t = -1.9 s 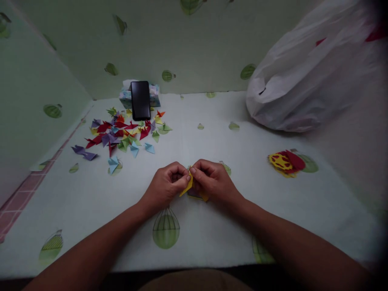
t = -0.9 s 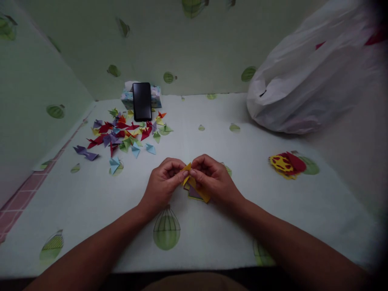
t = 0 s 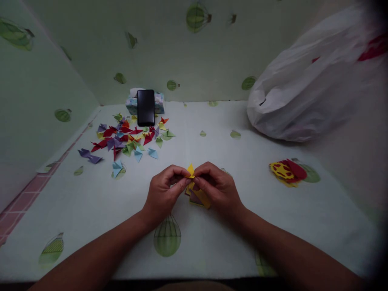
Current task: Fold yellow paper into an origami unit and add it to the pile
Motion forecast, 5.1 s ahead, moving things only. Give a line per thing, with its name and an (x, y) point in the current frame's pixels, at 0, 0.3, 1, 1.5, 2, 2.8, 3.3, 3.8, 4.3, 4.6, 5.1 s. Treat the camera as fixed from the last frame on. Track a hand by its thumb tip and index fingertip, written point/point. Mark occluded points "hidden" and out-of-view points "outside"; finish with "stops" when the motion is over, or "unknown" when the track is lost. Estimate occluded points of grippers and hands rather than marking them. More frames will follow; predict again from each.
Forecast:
folded yellow origami paper: (190, 174) (191, 176) (190, 181) (187, 182) (186, 183) (186, 180) (186, 177) (187, 176) (185, 177) (190, 174) (191, 175)
left hand: (192, 179)/(189, 177) (193, 179)/(190, 178) (194, 177)/(189, 173) (189, 173)/(185, 183) (187, 172)/(182, 181) (184, 171)/(179, 180) (176, 163)/(183, 166) (187, 174)/(183, 170) (181, 169)/(173, 165) (185, 170)/(187, 166) (189, 173)/(185, 181)
right hand: (193, 178)/(194, 181) (193, 177)/(198, 180) (190, 179)/(197, 179) (185, 184)/(192, 191) (188, 179)/(192, 193) (185, 184)/(192, 198) (186, 182)/(194, 194) (186, 181)/(195, 194) (188, 180)/(196, 193) (195, 170)/(200, 181) (200, 165)/(202, 177)

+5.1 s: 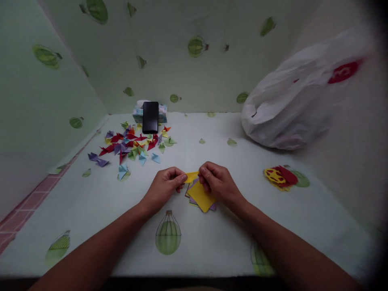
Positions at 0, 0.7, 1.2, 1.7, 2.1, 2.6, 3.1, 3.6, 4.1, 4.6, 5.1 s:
left hand: (190, 175)/(186, 182) (193, 179)/(188, 187) (194, 178)/(188, 188) (196, 182)/(191, 189) (193, 176)/(190, 187) (192, 176)/(191, 186) (195, 181)/(190, 179) (191, 180)/(188, 179) (193, 182)/(190, 178) (191, 183)/(190, 182) (191, 179)/(185, 175)
right hand: (199, 167)/(201, 178) (195, 172)/(199, 182) (192, 175)/(196, 184) (191, 175)/(199, 185) (194, 176)/(196, 180) (195, 176)/(195, 182) (190, 182)/(195, 187) (191, 180)/(195, 184) (191, 182)/(197, 184) (194, 184)/(195, 183) (195, 184)/(191, 185)

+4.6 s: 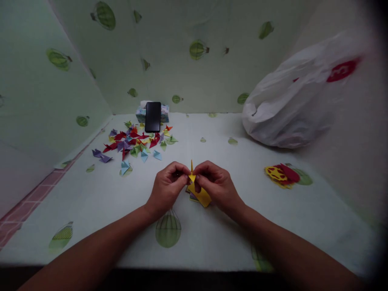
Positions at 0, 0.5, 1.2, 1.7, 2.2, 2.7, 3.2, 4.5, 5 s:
right hand: (194, 177)/(195, 176) (195, 177)/(191, 179) (193, 174)/(196, 178) (196, 168)/(200, 172) (193, 172)/(197, 177) (194, 171)/(194, 178) (193, 173)/(196, 177) (195, 170)/(199, 169) (194, 169)/(198, 173)

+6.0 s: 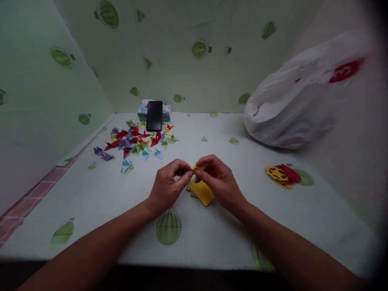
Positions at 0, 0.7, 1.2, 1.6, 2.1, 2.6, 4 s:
right hand: (195, 171)/(199, 168) (197, 168)/(201, 170) (196, 169)/(199, 171) (196, 171)/(199, 173) (196, 171)/(201, 174) (195, 174)/(202, 174) (196, 172)/(196, 177)

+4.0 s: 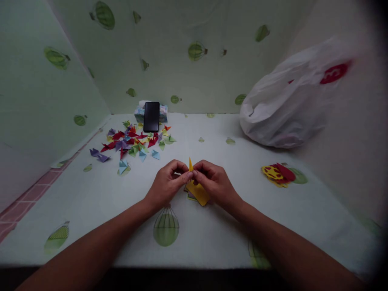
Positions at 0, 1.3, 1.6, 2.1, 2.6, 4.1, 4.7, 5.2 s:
left hand: (193, 173)/(188, 174) (188, 170)/(183, 167) (190, 174)/(185, 167) (188, 173)/(188, 175) (189, 172)/(188, 172) (190, 173)/(187, 171) (191, 171)/(188, 173) (189, 170)/(188, 174)
right hand: (192, 172)/(192, 177) (193, 170)/(193, 169) (190, 170)/(193, 175) (190, 174)/(194, 177) (191, 173)/(191, 165) (190, 171)/(193, 172) (189, 172)/(193, 176) (188, 174)/(193, 180)

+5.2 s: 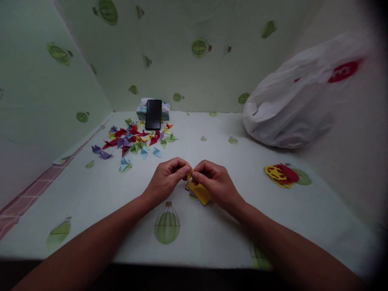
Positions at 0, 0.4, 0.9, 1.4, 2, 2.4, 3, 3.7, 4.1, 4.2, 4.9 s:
left hand: (192, 169)/(191, 173) (195, 176)/(191, 180) (195, 175)/(190, 181) (195, 176)/(192, 180) (195, 175)/(191, 177) (193, 170)/(190, 170) (193, 168)/(191, 168) (192, 170)/(190, 165) (192, 170)/(191, 167) (192, 171)/(191, 167) (190, 171)/(188, 170)
right hand: (191, 173)/(195, 178) (192, 173)/(196, 177) (195, 170)/(199, 177) (195, 166)/(198, 178) (199, 163)/(197, 174) (192, 171)/(195, 175) (194, 168)/(195, 173) stops

